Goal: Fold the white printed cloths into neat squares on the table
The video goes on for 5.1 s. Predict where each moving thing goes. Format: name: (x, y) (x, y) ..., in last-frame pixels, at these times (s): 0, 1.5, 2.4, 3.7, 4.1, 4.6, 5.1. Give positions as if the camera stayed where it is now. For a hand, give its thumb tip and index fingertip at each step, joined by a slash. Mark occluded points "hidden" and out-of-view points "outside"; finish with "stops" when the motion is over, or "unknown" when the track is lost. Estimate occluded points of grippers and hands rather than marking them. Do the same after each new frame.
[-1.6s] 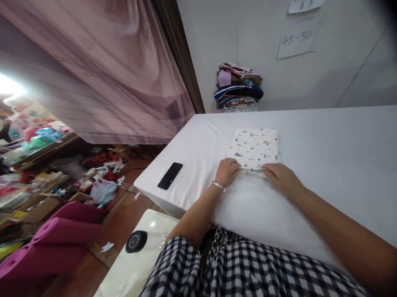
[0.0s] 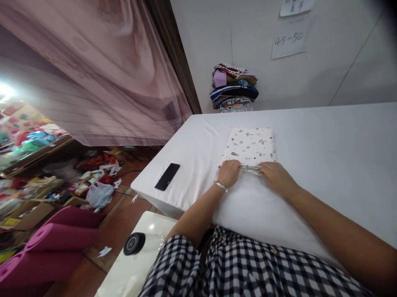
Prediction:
left hand: (239, 167)/(241, 169) (247, 168)/(249, 168) (249, 169)/(253, 170) (253, 171)/(255, 167) (236, 170)/(239, 169) (253, 177)/(258, 167) (258, 176)/(265, 166)
right hand: (262, 172)/(257, 173) (267, 169)/(261, 169) (268, 169)/(262, 170) (266, 171)/(259, 169) (263, 173)/(256, 174) (265, 173)/(260, 172) (272, 155)/(272, 153)

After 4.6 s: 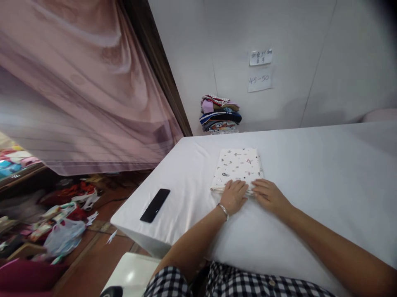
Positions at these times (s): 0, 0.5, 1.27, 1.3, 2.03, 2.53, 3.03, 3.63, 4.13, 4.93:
white printed cloth: (238, 168) (238, 169) (238, 168) (238, 168) (239, 168) (252, 171) (291, 175) (267, 185) (268, 184) (270, 186)
left hand: (246, 198)/(249, 187) (251, 197)/(256, 186) (252, 191)/(252, 176) (251, 191)/(252, 175) (246, 189)/(252, 180) (249, 193)/(256, 181) (262, 179)/(258, 173) (232, 181)/(227, 178) (237, 182)/(233, 180) (234, 181)/(232, 183)
right hand: (256, 193)/(252, 192) (261, 174)/(260, 172) stops

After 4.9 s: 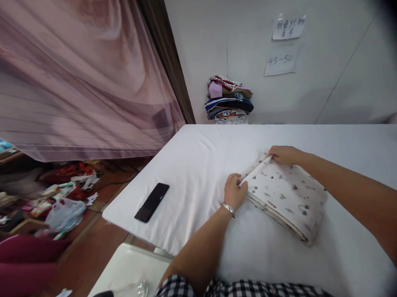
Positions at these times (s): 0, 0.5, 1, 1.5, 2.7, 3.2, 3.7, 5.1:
white printed cloth: (286, 193) (284, 193) (282, 192) (284, 191) (286, 190) (286, 189) (284, 184) (289, 190)
left hand: (244, 183)/(242, 185) (241, 182)/(240, 185) (239, 183)/(239, 186) (240, 182)/(239, 185) (255, 190)/(260, 185) (270, 186)/(266, 174) (269, 185)/(258, 170) (268, 203)/(269, 205)
right hand: (274, 157)/(268, 159) (268, 152)/(265, 155) (268, 154)/(268, 152) (257, 163)/(257, 156) (265, 157)/(266, 153) (264, 157)/(265, 150) (293, 167)/(294, 161) (290, 218)/(289, 222)

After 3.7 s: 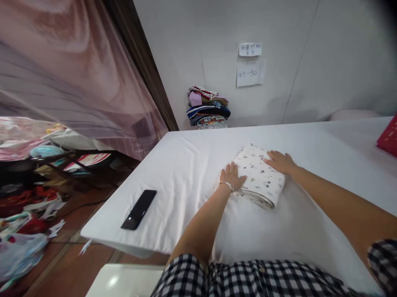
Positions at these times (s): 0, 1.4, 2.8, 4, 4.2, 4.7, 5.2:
left hand: (246, 176)/(237, 165) (246, 191)/(247, 192) (257, 197)/(258, 198) (252, 195)/(254, 192) (248, 192)/(251, 190) (229, 182)/(234, 179) (220, 179)/(225, 175)
right hand: (264, 159)/(265, 155) (263, 199)/(262, 202) (263, 196)/(263, 200) (261, 198)/(259, 199) (261, 199)/(256, 195) (262, 199)/(256, 197) (261, 201)/(255, 199)

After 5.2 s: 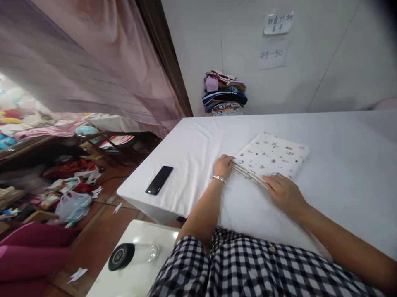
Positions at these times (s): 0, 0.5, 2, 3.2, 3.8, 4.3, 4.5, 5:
white printed cloth: (271, 159) (271, 159) (271, 159) (270, 167) (270, 169) (272, 166) stops
left hand: (230, 162)/(235, 159) (229, 163)/(235, 160) (261, 160)/(255, 151) (260, 160)/(252, 151) (260, 161)/(252, 151) (249, 152)/(243, 146) (240, 156)/(234, 155) (241, 159)/(235, 158)
right hand: (268, 183)/(263, 182) (273, 190)/(264, 187) (262, 204)/(254, 189) (254, 141)/(255, 135) (254, 138)/(255, 134) (272, 139)/(276, 142) (277, 141)/(281, 144) (287, 145)/(288, 150)

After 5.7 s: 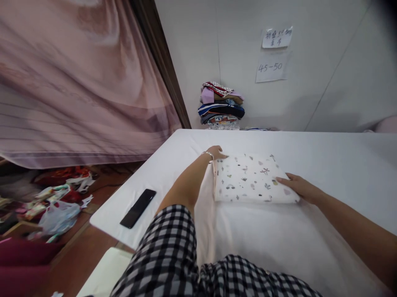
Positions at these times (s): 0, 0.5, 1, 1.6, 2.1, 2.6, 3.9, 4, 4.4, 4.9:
white printed cloth: (252, 178) (253, 179) (252, 181) (246, 182) (242, 183) (241, 183) (242, 182) (242, 182) (244, 180) (244, 178)
left hand: (226, 159)/(222, 152) (216, 174)/(212, 179) (221, 188)/(217, 187) (222, 187)/(217, 186) (223, 188)/(219, 189) (224, 189)/(220, 189) (222, 189)/(219, 188) (221, 190)/(219, 188) (220, 190)/(216, 181) (220, 190)/(217, 182)
right hand: (279, 176)/(276, 174) (283, 180)/(285, 175) unknown

